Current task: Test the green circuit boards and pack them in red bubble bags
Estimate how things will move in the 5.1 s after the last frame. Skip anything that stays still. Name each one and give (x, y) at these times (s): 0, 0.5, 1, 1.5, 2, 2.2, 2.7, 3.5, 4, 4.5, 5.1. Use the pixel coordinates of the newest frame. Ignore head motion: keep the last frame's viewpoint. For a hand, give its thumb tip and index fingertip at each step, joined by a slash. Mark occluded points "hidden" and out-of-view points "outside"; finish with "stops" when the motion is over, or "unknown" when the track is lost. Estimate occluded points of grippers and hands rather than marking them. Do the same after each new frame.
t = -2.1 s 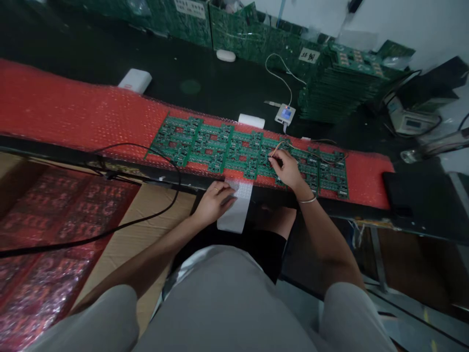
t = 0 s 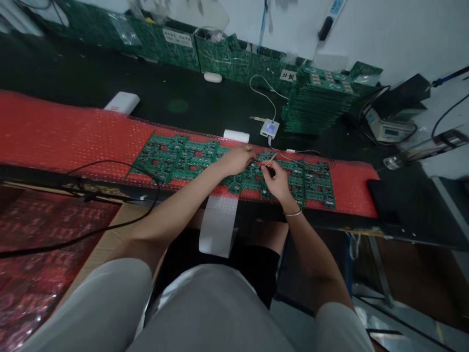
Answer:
test probe with thin wires: (265, 163) (251, 143) (242, 143) (242, 144) (243, 144) (242, 144) (242, 145) (243, 141) (243, 141) (242, 149) (235, 171)
left hand: (251, 162)/(255, 162) (247, 185)/(249, 168) (244, 200)/(246, 180) (211, 210)/(218, 203) (222, 217)/(223, 212) (223, 215)/(225, 213) (222, 214)/(225, 213) (227, 163)/(229, 165) (235, 156)/(236, 158) (229, 164)/(239, 163) (209, 187)/(218, 183)
right hand: (262, 166)/(261, 165) (246, 141)/(250, 150) (237, 141)/(240, 148) (236, 142)/(239, 147) (237, 143)/(240, 146) (237, 143)/(241, 146) (237, 143)/(240, 147) (239, 141)/(241, 146) (240, 140)/(242, 146) (237, 150)/(242, 158) (230, 172)/(233, 176)

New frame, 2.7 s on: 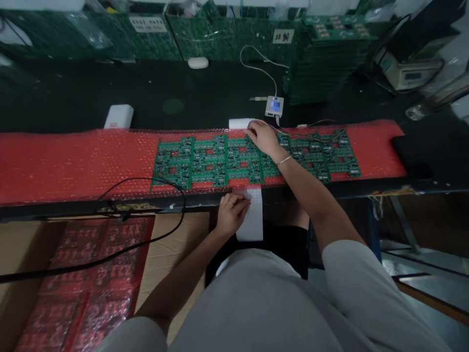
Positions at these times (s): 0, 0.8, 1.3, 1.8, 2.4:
test probe with thin wires: (250, 130) (251, 126) (251, 126) (254, 135) (251, 160)
left hand: (249, 203)/(251, 202) (241, 153)/(243, 155) (245, 144)/(246, 146) (242, 154)/(251, 150) (231, 181)/(239, 175)
right hand: (245, 129)/(248, 133) (247, 126)/(249, 132) (247, 125)/(250, 131) (249, 137)/(255, 144) (246, 162)/(250, 165)

